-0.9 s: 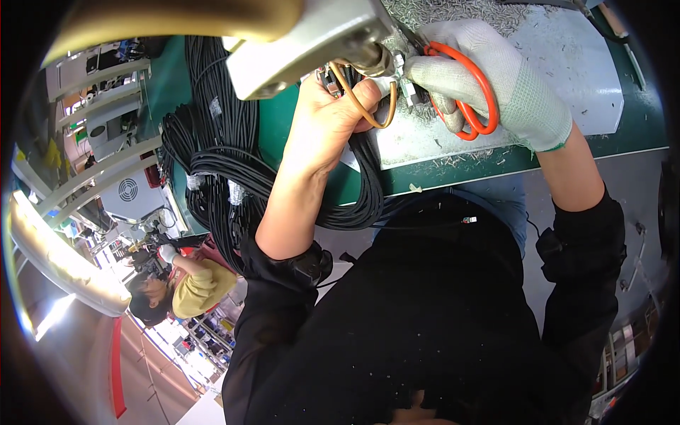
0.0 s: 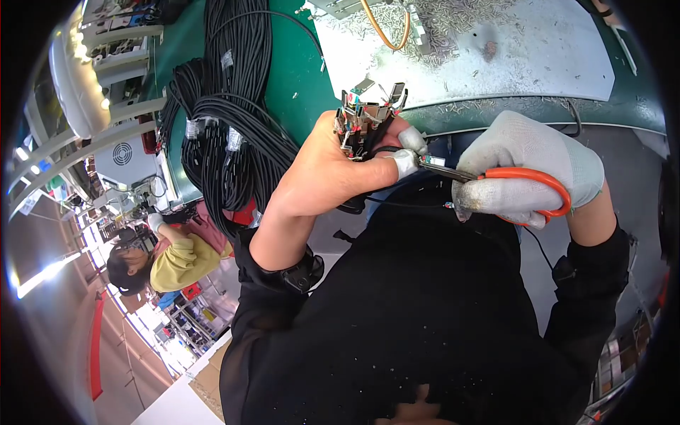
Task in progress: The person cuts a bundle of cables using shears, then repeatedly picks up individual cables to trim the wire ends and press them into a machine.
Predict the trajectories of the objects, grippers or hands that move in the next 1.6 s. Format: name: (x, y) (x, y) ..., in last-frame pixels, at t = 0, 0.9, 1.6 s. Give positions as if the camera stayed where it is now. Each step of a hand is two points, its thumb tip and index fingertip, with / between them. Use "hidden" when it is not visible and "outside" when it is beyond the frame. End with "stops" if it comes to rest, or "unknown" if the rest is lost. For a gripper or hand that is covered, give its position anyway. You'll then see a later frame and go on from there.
orange-handled shears: (491, 183) (470, 178) (453, 188)
left hand: (403, 160)/(411, 141) (413, 142)/(394, 123) (409, 140)/(395, 113)
right hand: (464, 196)/(475, 211) (444, 184)/(443, 194) (444, 170)/(442, 153)

